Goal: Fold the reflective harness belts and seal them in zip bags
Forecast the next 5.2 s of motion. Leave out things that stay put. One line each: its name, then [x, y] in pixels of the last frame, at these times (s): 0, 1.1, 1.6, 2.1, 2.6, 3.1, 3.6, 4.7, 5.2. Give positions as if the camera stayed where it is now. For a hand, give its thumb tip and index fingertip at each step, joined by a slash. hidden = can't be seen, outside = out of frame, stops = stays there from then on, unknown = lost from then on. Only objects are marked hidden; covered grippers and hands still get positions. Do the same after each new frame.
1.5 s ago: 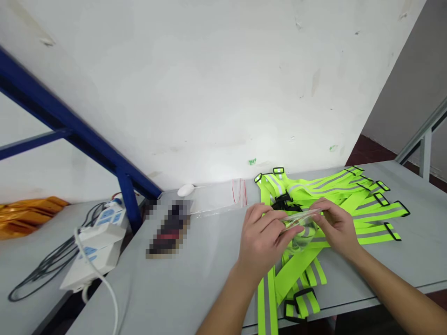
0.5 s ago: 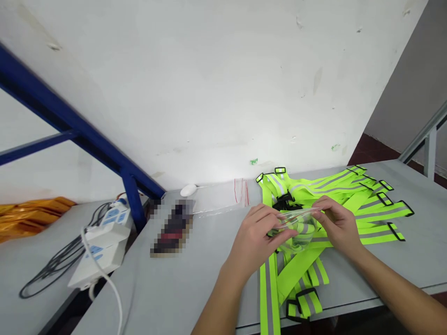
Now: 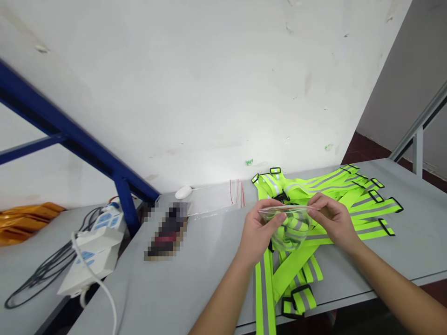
clear zip bag with folded harness belt: [290, 229] [292, 226] [290, 222] [291, 225] [282, 224] [284, 222] [284, 223] stops
left hand: [286, 213]/[280, 205] [281, 208]/[280, 206] [272, 207]/[271, 206] [274, 206]/[273, 211] [265, 202]/[267, 204] [269, 203]/[269, 201] [267, 205]/[267, 205] [275, 208]/[273, 205] [273, 207]/[274, 204]
right hand: [309, 210]/[311, 214] [315, 206]/[314, 207] [316, 199]/[316, 202] [311, 207]/[306, 199] [291, 205]/[289, 200] [288, 209]/[289, 202] [288, 210]/[287, 204] stops

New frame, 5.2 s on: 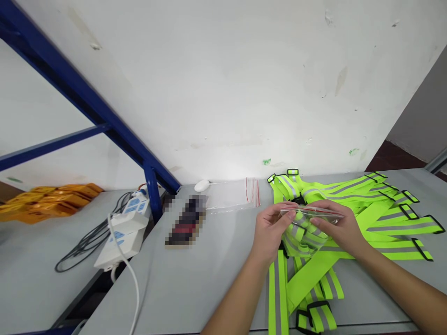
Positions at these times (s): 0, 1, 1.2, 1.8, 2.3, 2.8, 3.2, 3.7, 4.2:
left hand: [295, 212]/[295, 208] [300, 215]/[297, 206] [303, 216]/[304, 212] [304, 214]/[304, 211] [301, 213]/[301, 210] [303, 215]/[300, 210] [307, 218]/[306, 214] [302, 215]/[303, 217] [299, 213]/[300, 214]
right hand: [309, 219]/[308, 210] [309, 218]/[308, 210] [308, 220]/[306, 212] [308, 219]/[307, 214] [308, 218]/[307, 215] [310, 216]/[308, 215] [312, 216]/[311, 220] [308, 220]/[307, 219] [311, 218]/[311, 215]

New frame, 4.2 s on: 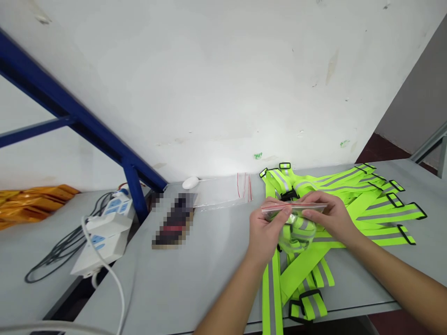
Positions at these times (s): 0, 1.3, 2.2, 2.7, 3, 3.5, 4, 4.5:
clear zip bag with folded harness belt: [297, 228] [299, 230] [292, 226] [295, 211] [339, 206] [339, 220] [316, 213] [311, 217]
left hand: [290, 207]/[291, 208] [288, 208]/[288, 208] [271, 198]/[284, 203] [271, 198]/[264, 181] [344, 218]/[331, 190] [343, 241]/[344, 205] [300, 210]/[300, 221] [316, 222]/[310, 210]
right hand: [302, 211]/[303, 209] [300, 221]/[299, 212] [307, 204]/[313, 210] [302, 201]/[301, 197] [346, 204]/[341, 206] [340, 218]/[331, 196] [323, 232]/[315, 200] [307, 220]/[303, 192]

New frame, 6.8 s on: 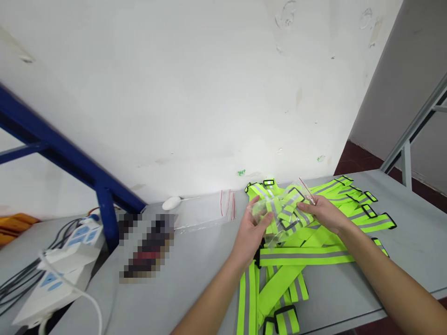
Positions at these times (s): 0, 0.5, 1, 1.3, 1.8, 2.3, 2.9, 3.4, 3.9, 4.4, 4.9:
clear zip bag with folded harness belt: [283, 213] [320, 196] [296, 194] [294, 191] [320, 183] stops
neon reflective harness belt: [297, 255] [297, 255] [297, 255] [297, 255] [297, 255] [297, 255] [280, 271] [277, 268] [286, 267] [291, 264] [295, 261]
left hand: [271, 210]/[260, 197] [292, 218]/[290, 203] [285, 251]/[285, 227] [282, 242]/[283, 221] [280, 223]/[281, 205] [239, 203]/[246, 208] [250, 238]/[254, 231] [253, 242]/[254, 231] [252, 238]/[254, 232] [254, 234]/[255, 230] [275, 213]/[264, 218]
right hand: [298, 205]/[294, 208] [332, 190]/[328, 189] [294, 185]/[303, 169] [283, 196]/[282, 183] [311, 186]/[312, 176] [304, 184]/[299, 181] [264, 241]/[264, 236] [268, 243]/[278, 243] [320, 260]/[318, 254] [349, 227]/[351, 224] [357, 214]/[353, 208]

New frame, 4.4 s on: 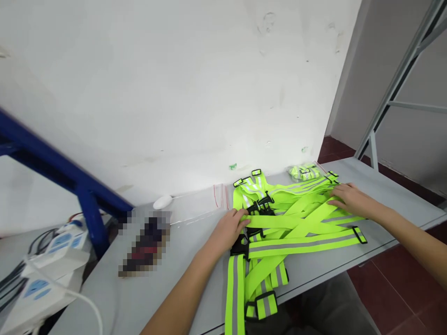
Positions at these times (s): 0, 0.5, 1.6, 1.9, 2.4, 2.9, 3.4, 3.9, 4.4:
neon reflective harness belt: [283, 236] [285, 235] [283, 239] [283, 234] [283, 228] [285, 214] [286, 226] [284, 232] [285, 233]
left hand: [249, 218]/[249, 216] [266, 198]/[257, 204] [243, 211]/[238, 219] [241, 210]/[237, 217] [251, 221]/[248, 227] [255, 201]/[252, 208] [252, 209]/[246, 215] [256, 241]/[246, 240] [265, 246]/[255, 235]
right hand: [329, 202]/[331, 201] [336, 192]/[332, 189] [340, 220]/[343, 214] [342, 215]/[349, 226] [318, 196]/[323, 187] [329, 175]/[333, 175] [256, 199]/[262, 201] [254, 200]/[267, 205] [252, 203]/[267, 208]

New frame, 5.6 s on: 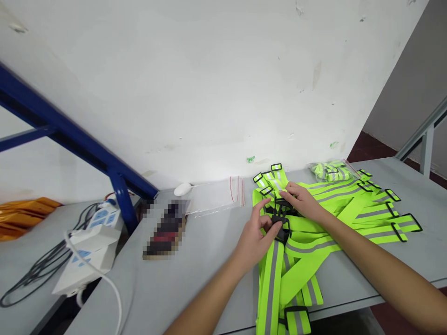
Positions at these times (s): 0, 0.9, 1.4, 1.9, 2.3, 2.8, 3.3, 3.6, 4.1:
neon reflective harness belt: [306, 238] [301, 241] [297, 243] [290, 240] [291, 225] [291, 212] [284, 218] [282, 221] [292, 228]
left hand: [279, 222]/[270, 200] [279, 217]/[266, 200] [277, 223]/[267, 201] [271, 220]/[264, 196] [280, 225]/[266, 198] [246, 248]/[248, 245] [233, 250]/[223, 254] [241, 236]/[235, 219] [270, 200]/[267, 182]
right hand: [280, 191]/[294, 201] [273, 202]/[280, 212] [257, 199]/[251, 191] [259, 167]/[271, 170] [269, 153]/[277, 154] [291, 147]/[290, 147] [280, 161]/[278, 152] [272, 172]/[268, 166] [256, 216]/[260, 190]

